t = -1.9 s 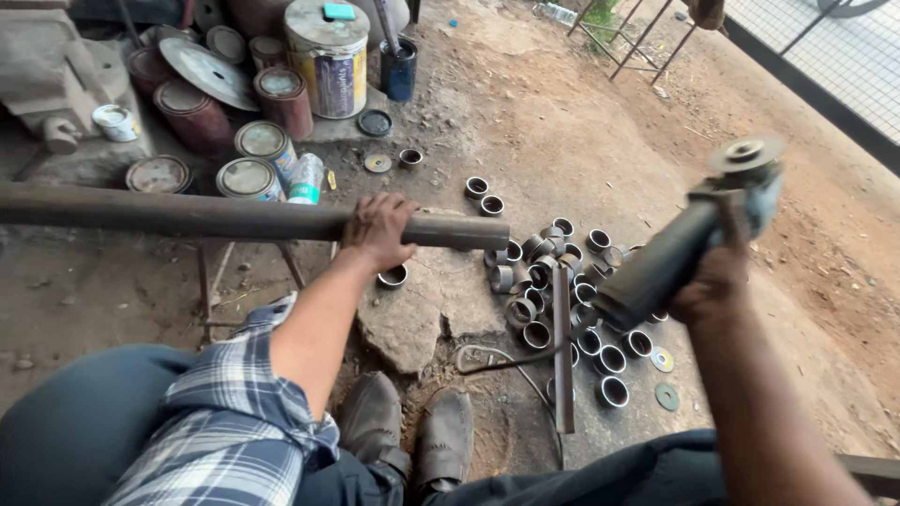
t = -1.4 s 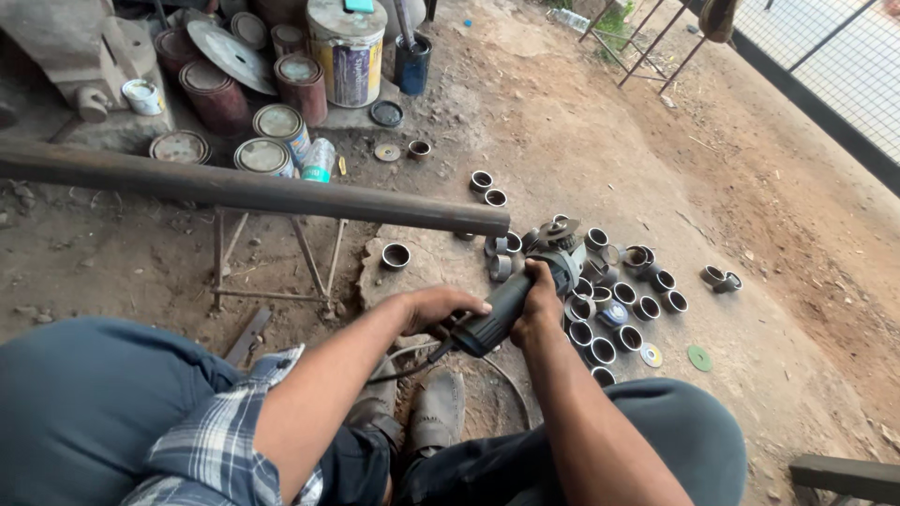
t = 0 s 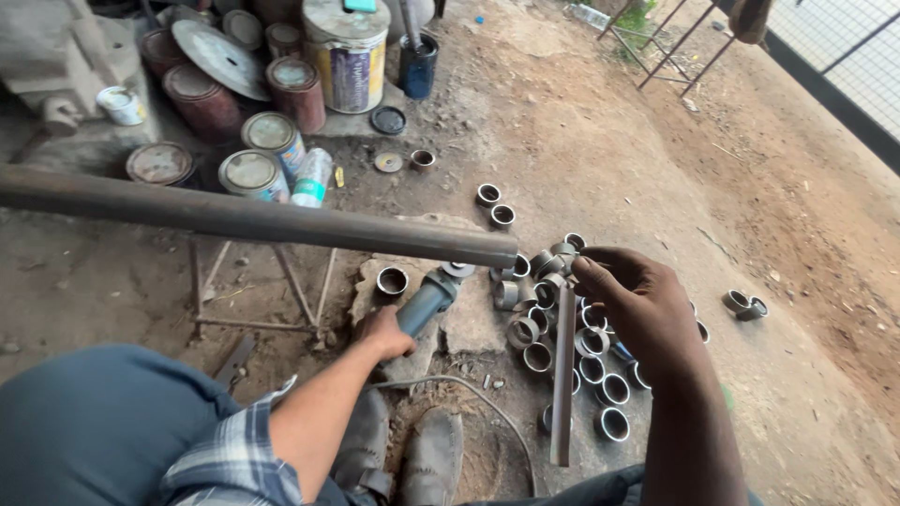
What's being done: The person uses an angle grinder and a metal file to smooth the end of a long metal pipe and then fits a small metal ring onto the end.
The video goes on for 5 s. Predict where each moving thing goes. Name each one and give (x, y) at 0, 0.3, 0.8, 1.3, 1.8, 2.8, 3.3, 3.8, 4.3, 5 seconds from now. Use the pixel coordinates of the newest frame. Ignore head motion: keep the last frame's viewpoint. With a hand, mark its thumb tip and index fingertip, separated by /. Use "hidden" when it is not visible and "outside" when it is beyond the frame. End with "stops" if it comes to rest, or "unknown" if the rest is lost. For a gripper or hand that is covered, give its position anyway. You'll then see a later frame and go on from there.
small metal ring: (391, 282) (391, 282) (391, 282) (397, 276) hidden hidden hidden (496, 211) stops
left hand: (411, 349)/(398, 315) (407, 348)/(394, 317) (407, 305)/(389, 302) (383, 293)/(383, 276) (420, 301)/(417, 297) (412, 233)/(440, 186) (367, 259)/(392, 214) (335, 267)/(360, 225) (315, 260)/(344, 220) (318, 261)/(341, 222)
right hand: (578, 265)/(575, 258) (572, 270)/(573, 257) (590, 257)/(587, 231) (562, 275)/(571, 255) (583, 271)/(584, 249) (623, 279)/(620, 256) (675, 271)/(653, 261) (672, 260)/(647, 252) (610, 284)/(590, 272) (564, 315)/(548, 284)

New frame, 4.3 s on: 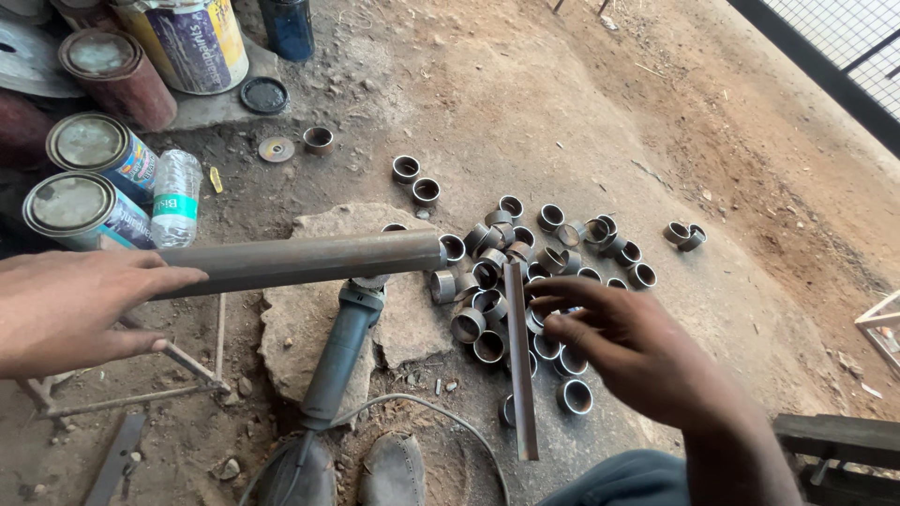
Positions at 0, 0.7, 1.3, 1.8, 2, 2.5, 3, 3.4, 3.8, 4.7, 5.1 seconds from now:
long metal pipe: (232, 267) (232, 267) (232, 267) (232, 267) (232, 267) (254, 275) (224, 277) (197, 279) stops
left hand: (159, 346)/(197, 272) (162, 346)/(193, 276) (162, 343)/(191, 276) (167, 342)/(199, 273) (190, 310)/(216, 252) (204, 293)/(209, 248) (216, 298)/(230, 249) (180, 273)/(242, 234) (182, 279)/(232, 239) (150, 232)/(207, 208) (122, 183)/(132, 188)
right hand: (551, 324)/(525, 299) (498, 391)/(474, 335) (493, 397)/(473, 338) (491, 400)/(471, 340) (490, 377)/(478, 323) (486, 331)/(478, 314) (478, 347)/(475, 339) (482, 360)/(466, 344) (487, 366)/(463, 337) (473, 362)/(469, 356) (470, 366)/(460, 349)

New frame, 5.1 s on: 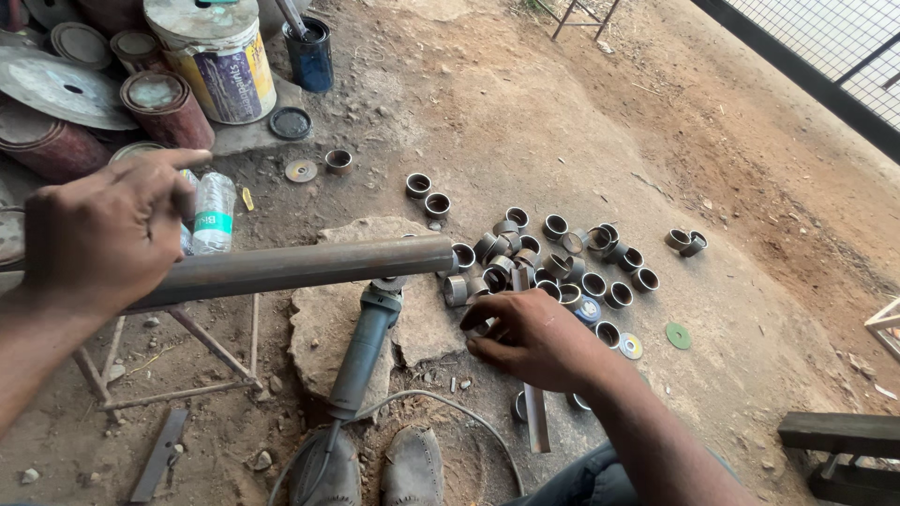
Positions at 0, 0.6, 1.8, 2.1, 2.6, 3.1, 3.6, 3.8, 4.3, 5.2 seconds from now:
long metal pipe: (232, 273) (232, 273) (246, 269) (211, 280) (176, 290) (180, 288) (185, 285) (182, 290) (168, 287) (169, 283)
small shiny metal ring: hidden hidden (548, 319) (548, 319) (535, 331) (529, 327) (460, 264) (457, 261) stops
left hand: (178, 191)/(185, 195) (199, 309)/(235, 240) (192, 299)/(193, 252) (183, 302)/(194, 253) (168, 286)/(195, 265) (189, 305)/(198, 267) (192, 306)/(206, 263) stops
right hand: (471, 343)/(462, 331) (483, 324)/(477, 310) (564, 323)/(578, 305) (549, 338)/(562, 309) (539, 345)/(546, 326) (528, 341)/(530, 336) (468, 275)/(466, 281) (459, 267)/(455, 271) (461, 254)/(453, 257) (460, 252)/(453, 256)

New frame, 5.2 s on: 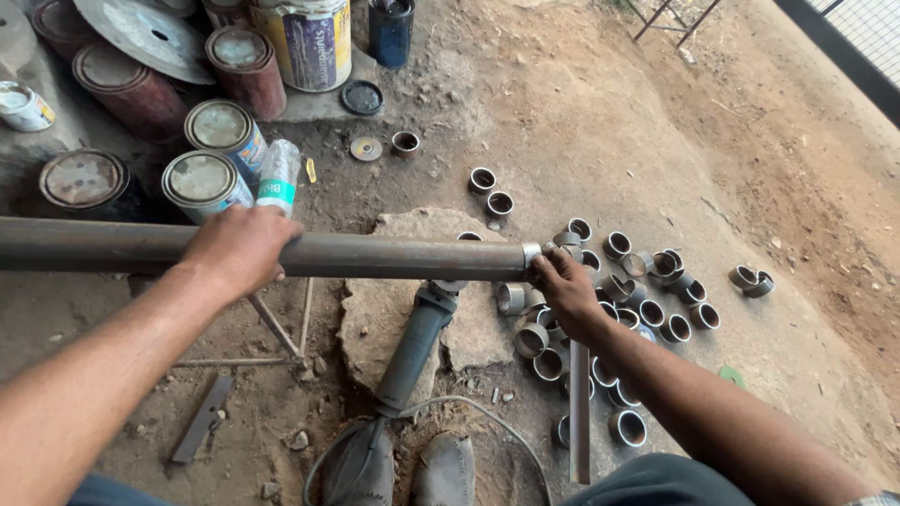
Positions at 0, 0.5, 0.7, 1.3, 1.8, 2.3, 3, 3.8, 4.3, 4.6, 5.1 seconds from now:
long metal pipe: (267, 253) (289, 248) (295, 253) (293, 255) (296, 252) (296, 252) (294, 254) (344, 275) (335, 263) (339, 260) (355, 259)
flat metal file bar: (579, 398) (579, 398) (579, 398) (579, 398) (579, 398) (579, 398) (579, 398) (587, 373) (598, 361) (581, 316) (541, 324)
small shiny metal ring: (532, 260) (536, 260) (534, 267) (521, 268) (520, 265) (519, 265) (521, 259) (521, 259) (527, 256) (514, 253) (513, 257)
left hand: (278, 276)/(295, 239) (280, 274)/(299, 230) (284, 279)/(301, 232) (285, 281)/(300, 231) (286, 277)/(302, 230) (285, 279)/(300, 233) (280, 279)/(294, 232) (422, 289)/(435, 201) (435, 301)/(459, 231) (449, 297)/(468, 239) (453, 298)/(464, 242)
right hand: (537, 258)/(526, 261) (603, 199)/(568, 210) (547, 197)/(498, 209) (540, 195)/(486, 208) (542, 197)/(485, 205) (540, 201)/(492, 208) (546, 205)/(513, 210) (576, 362)/(615, 338) (584, 375)/(607, 359) (570, 326)/(583, 307) (543, 326)/(547, 300)

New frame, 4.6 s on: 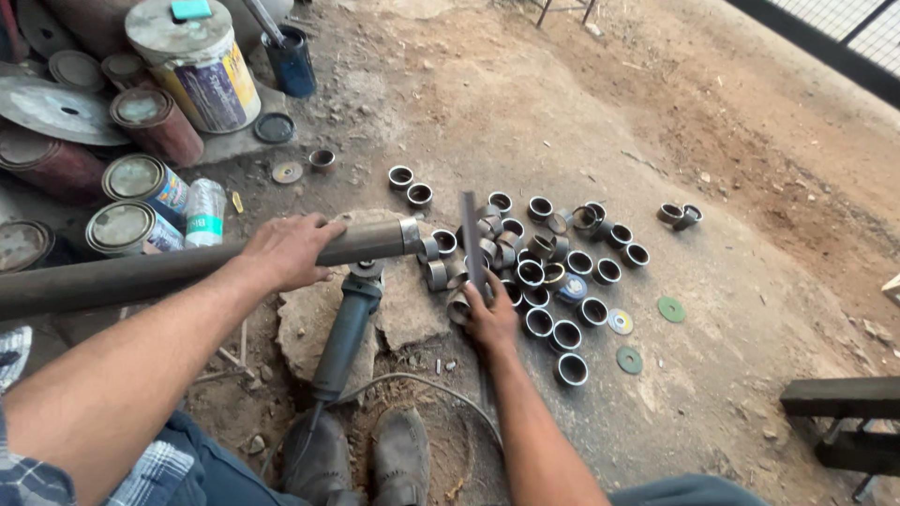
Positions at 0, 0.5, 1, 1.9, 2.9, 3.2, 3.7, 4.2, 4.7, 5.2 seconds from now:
long metal pipe: (214, 266) (232, 263) (250, 254) (249, 257) (250, 255) (245, 262) (245, 259) (248, 256) (246, 259) (238, 253)
flat metal file bar: (478, 278) (445, 293) (441, 295) (439, 300) (438, 290) (440, 285) (440, 279) (439, 294) (440, 300) (442, 322)
left hand: (331, 281)/(342, 226) (337, 282)/(341, 230) (414, 262)/(407, 211) (414, 265)/(405, 213) (415, 263)/(407, 214) (415, 264)/(405, 215) (412, 263)/(405, 215) (413, 263)/(405, 214) (412, 265)/(402, 215) (365, 266)/(356, 214)
right hand: (466, 288)/(483, 270) (439, 293)/(448, 270) (433, 292)/(440, 268) (431, 294)/(437, 271) (431, 286)/(440, 261) (434, 279)/(443, 255) (431, 276)/(441, 251) (432, 290)/(439, 270) (433, 296)/(437, 276) (445, 352)/(464, 315)

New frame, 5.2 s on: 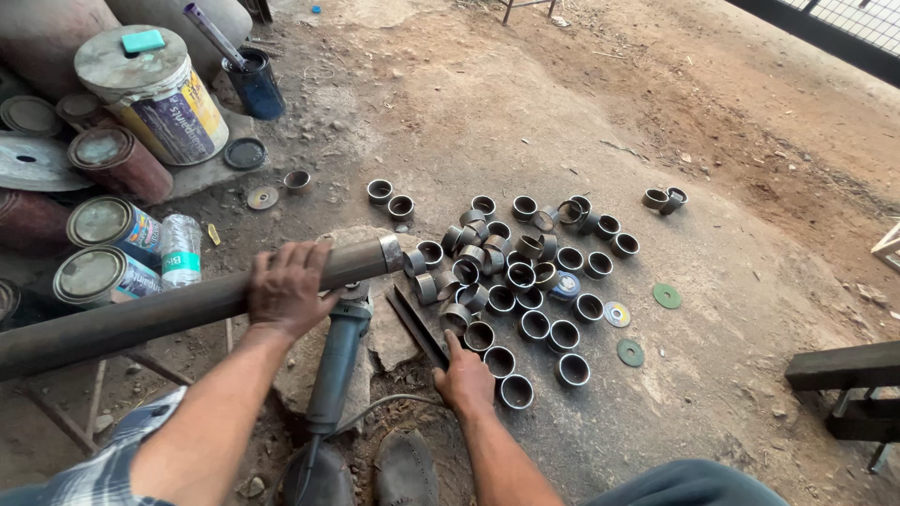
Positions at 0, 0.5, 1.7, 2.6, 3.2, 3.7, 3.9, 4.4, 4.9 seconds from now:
long metal pipe: (200, 302) (197, 303) (230, 295) (220, 301) (217, 303) (214, 301) (212, 302) (208, 305) (200, 305)
flat metal file bar: (427, 340) (430, 317) (413, 304) (418, 309) (416, 310) (419, 310) stops
left hand: (339, 295)/(321, 244) (297, 306)/(306, 270) (389, 281)/(376, 234) stops
right hand: (434, 372)/(450, 330) (429, 327)/(440, 317) (408, 298)/(411, 279) (414, 301)/(414, 285) (413, 301)/(410, 288) (416, 297)/(413, 285) (417, 298)/(415, 285) (416, 300)/(418, 281) (421, 300)/(422, 280)

